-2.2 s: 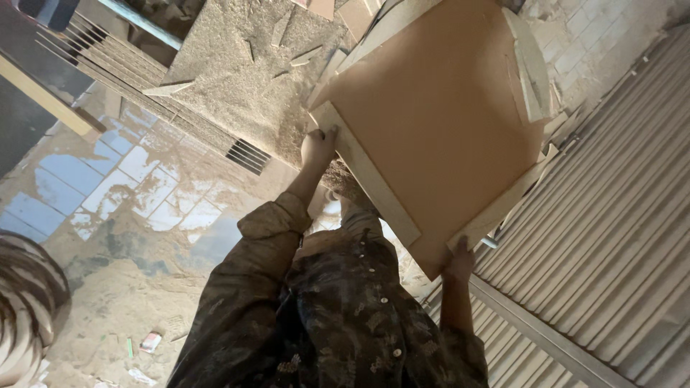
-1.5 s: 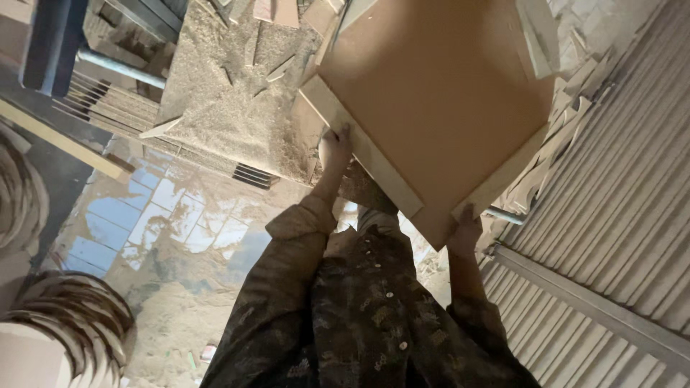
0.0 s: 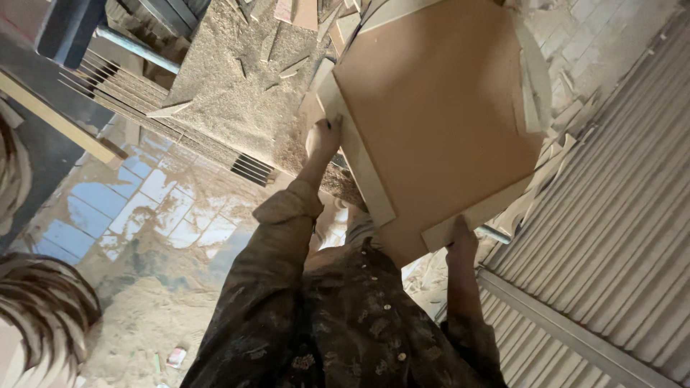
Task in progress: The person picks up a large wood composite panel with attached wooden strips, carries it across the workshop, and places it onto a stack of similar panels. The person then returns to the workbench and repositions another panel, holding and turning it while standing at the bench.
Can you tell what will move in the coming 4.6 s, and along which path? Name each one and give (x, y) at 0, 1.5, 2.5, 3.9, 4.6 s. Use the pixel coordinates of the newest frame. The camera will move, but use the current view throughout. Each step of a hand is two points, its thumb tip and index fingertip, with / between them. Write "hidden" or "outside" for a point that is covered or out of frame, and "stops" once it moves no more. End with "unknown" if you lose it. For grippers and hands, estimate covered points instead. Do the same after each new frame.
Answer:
left hand: (342, 113)/(334, 129) (352, 135)/(346, 136) (346, 121)/(342, 128) (338, 121)/(327, 130) (339, 191)/(326, 194)
right hand: (463, 218)/(457, 215) (430, 219)/(422, 220) (453, 225)/(446, 217) (422, 220)/(412, 216) (431, 228)/(427, 222)

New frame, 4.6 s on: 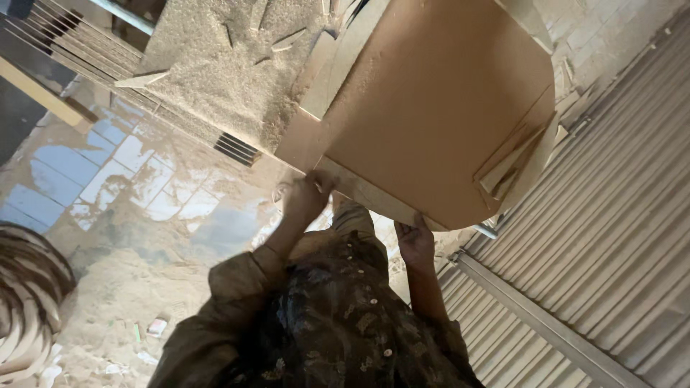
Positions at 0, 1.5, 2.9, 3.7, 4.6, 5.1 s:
rounded brown panel with wooden strips: (434, 102) (471, 54) (433, 97) (431, 94) (460, 56) (473, 36)
left hand: (329, 172)/(315, 175) (349, 94)/(348, 108) (319, 135)/(318, 148) (333, 128)/(328, 145) (362, 73)/(352, 90) (375, 49)/(363, 68)
right hand: (420, 215)/(417, 208) (423, 155)/(417, 150) (497, 195)/(484, 183) (484, 190)/(470, 184) (476, 174)/(468, 173) (497, 154)/(481, 161)

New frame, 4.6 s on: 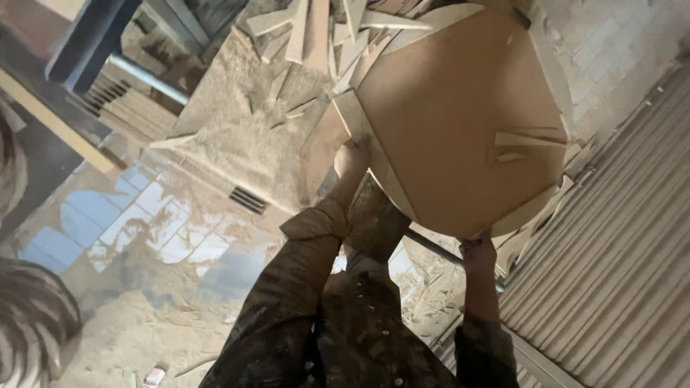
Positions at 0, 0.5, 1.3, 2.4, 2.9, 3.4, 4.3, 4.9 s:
rounded brown panel with wooden strips: (458, 119) (469, 102) (439, 151) (439, 154) (447, 150) (458, 128) (442, 155) (444, 149)
left hand: (369, 133)/(360, 147) (380, 113)/(370, 128) (347, 177)/(342, 191) (346, 134)/(341, 153) (355, 154)/(349, 163) (369, 121)/(361, 129) (351, 135)/(343, 144) (355, 146)/(346, 153)
right hand: (480, 226)/(473, 224) (499, 207)/(485, 213) (479, 254)/(462, 258) (442, 253)/(426, 251) (435, 248)/(418, 245) (438, 224)/(423, 220) (455, 251)/(449, 254) (447, 250)/(436, 248)

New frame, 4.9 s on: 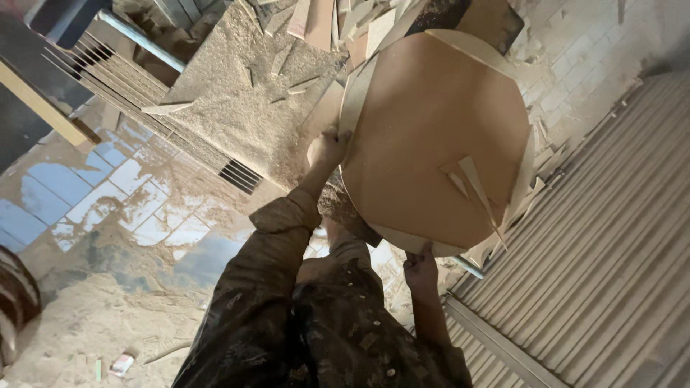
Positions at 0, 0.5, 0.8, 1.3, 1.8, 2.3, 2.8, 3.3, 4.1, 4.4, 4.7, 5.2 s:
rounded brown panel with wooden strips: (436, 140) (444, 125) (437, 140) (437, 142) (436, 146) (438, 141) (439, 143) (435, 146) (430, 147) (427, 149) (425, 176) (543, 89)
left hand: (349, 131)/(339, 139) (361, 105)/(351, 104) (353, 114)/(342, 116) (347, 127)/(338, 141) (345, 122)/(336, 134) (347, 120)/(341, 132) (343, 140)/(338, 149) (344, 123)/(333, 135) (351, 100)/(334, 112) (350, 96)/(330, 108) (339, 157)/(331, 169) (368, 136)/(368, 152)
right hand: (432, 239)/(421, 237) (438, 220)/(428, 220) (423, 232)/(416, 232) (409, 236)/(401, 229) (396, 243)/(396, 234) (404, 237)/(398, 233) (419, 242)/(410, 241) (410, 242)/(399, 239) (416, 246)/(409, 240) (413, 244)/(406, 239) (422, 273)/(417, 268) (570, 171)/(652, 155)

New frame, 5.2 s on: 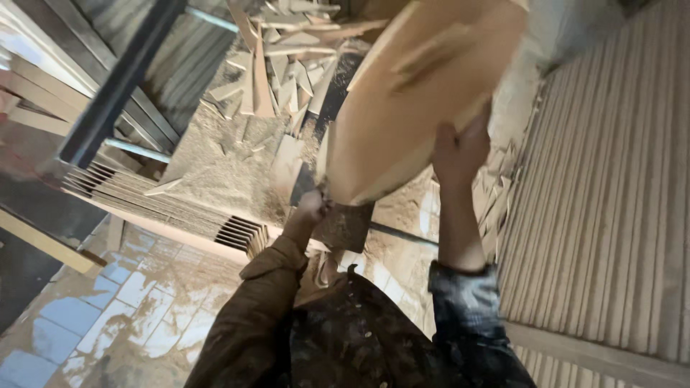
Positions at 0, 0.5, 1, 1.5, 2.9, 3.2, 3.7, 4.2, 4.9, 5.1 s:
rounded brown panel with wooden strips: (418, 92) (418, 87) (396, 191) (291, 226) outside stops
square brown panel with wooden strips: (162, 224) (162, 224) (162, 224) (162, 224) (162, 224) (162, 224) (162, 224) (172, 228) (142, 274) (59, 290)
left hand: (325, 176)/(328, 187) (325, 178)/(336, 182) (309, 253)/(315, 255) outside outside outside outside outside outside outside
right hand: (451, 129)/(490, 98) (431, 127)/(461, 103) (429, 274)/(424, 275) (373, 291)/(366, 284) outside (115, 274)/(138, 246) (143, 242)/(173, 211) (147, 244)/(167, 212) (142, 279)/(146, 271) (131, 323)/(135, 309)

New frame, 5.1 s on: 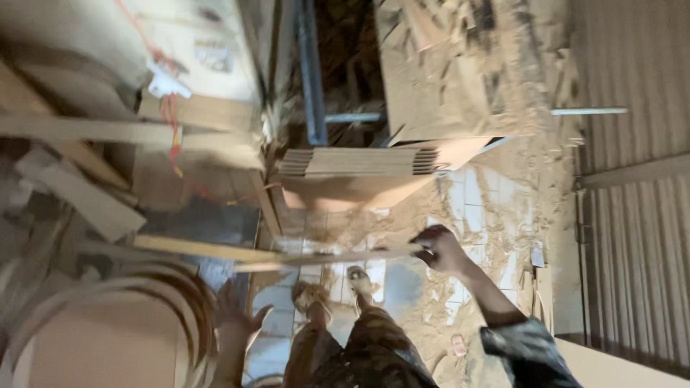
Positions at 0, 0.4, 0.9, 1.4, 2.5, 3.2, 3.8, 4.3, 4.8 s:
square brown panel with wooden strips: (340, 257) (392, 284) (507, 273) (429, 203) outside outside (621, 134) (600, 161) (591, 162)
left hand: (271, 309)/(234, 285) (350, 288)/(329, 258) (416, 324)/(424, 319) (348, 263)/(356, 243) (342, 61)/(350, 36) outside (541, 156)/(549, 136) (535, 219)/(547, 201) (546, 241)/(545, 215)
right hand: (414, 256)/(411, 245) (508, 271)/(514, 256) (568, 235)/(569, 216) (496, 196)/(490, 178) (464, 274)/(478, 269) (509, 281)/(505, 291) (544, 271)/(537, 276) (531, 271)/(526, 275) (533, 265)/(528, 267)

